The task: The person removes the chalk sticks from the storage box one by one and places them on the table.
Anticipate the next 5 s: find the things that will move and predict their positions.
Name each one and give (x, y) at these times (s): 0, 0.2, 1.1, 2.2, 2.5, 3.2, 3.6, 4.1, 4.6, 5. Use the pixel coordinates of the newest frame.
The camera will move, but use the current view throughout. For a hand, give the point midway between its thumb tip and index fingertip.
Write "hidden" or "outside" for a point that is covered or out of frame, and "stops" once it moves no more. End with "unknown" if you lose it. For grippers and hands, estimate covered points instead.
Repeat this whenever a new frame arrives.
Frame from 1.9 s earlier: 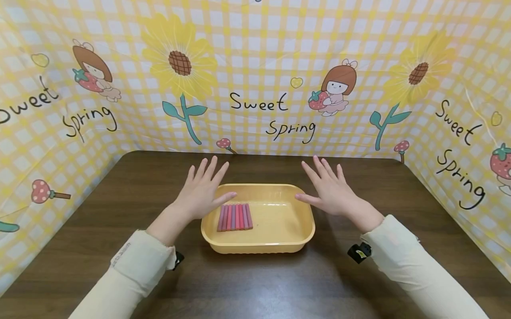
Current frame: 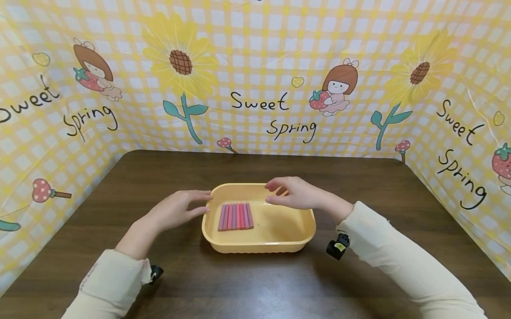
dusty pink chalk stick: (250, 215) (250, 215) (250, 215) (250, 215) (250, 215) (251, 215) (251, 215) (251, 215) (251, 212) (255, 204)
right hand: (258, 194) (255, 193) (243, 193) (243, 211) (243, 214) (243, 216) (243, 216) (244, 217) (246, 213) (248, 205)

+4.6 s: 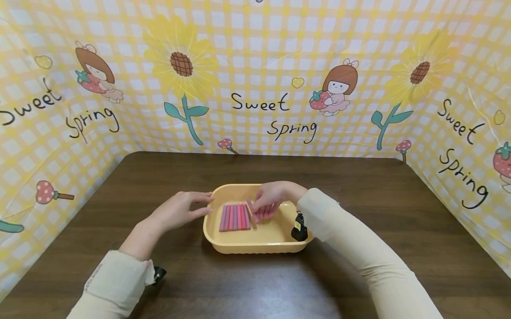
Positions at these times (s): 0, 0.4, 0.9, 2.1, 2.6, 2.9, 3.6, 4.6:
dusty pink chalk stick: (252, 213) (255, 205) (260, 199) (285, 202) (295, 200) (305, 199) (323, 205) (324, 224)
right hand: (247, 213) (249, 206) (254, 201) (279, 203) (289, 203) (299, 201) (316, 209) (319, 227)

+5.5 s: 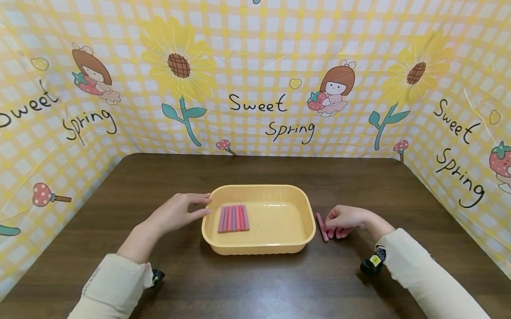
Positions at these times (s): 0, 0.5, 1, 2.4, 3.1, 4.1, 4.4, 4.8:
right hand: (317, 231) (316, 231) (316, 230) (300, 196) (277, 196) (253, 197) (249, 198) (244, 200)

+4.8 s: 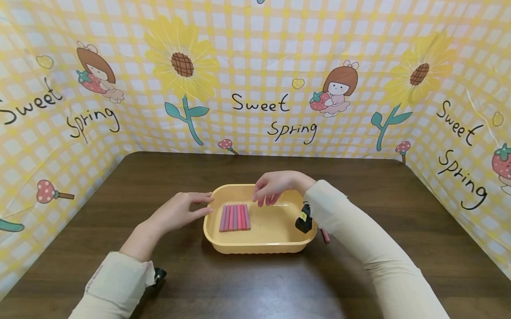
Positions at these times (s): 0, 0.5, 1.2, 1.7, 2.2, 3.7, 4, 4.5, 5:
lilac pink chalk stick: (248, 217) (248, 217) (248, 217) (247, 216) (248, 216) (260, 200) (263, 200) (267, 200) (274, 200)
right hand: (246, 200) (243, 207) (242, 217) (241, 216) (241, 217) (254, 203) (257, 201) (261, 202) (268, 201)

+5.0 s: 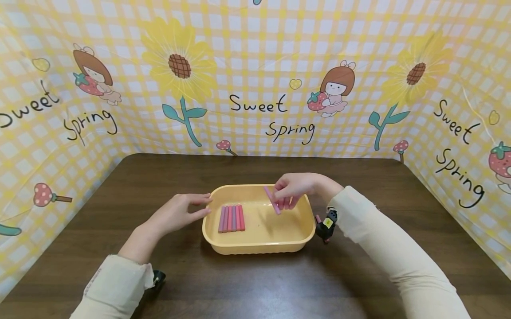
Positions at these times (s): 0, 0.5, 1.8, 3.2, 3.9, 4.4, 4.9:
lilac pink chalk stick: (272, 200) (281, 200) (304, 203) (321, 216) (325, 223) stops
right hand: (266, 202) (274, 203) (296, 207) (314, 219) (318, 225) stops

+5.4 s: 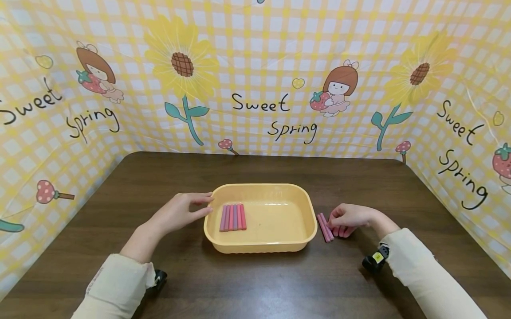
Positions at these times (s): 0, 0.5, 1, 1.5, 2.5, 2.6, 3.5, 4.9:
right hand: (321, 228) (321, 223) (314, 209) (304, 197) (269, 193) (267, 193) (253, 201) (239, 215)

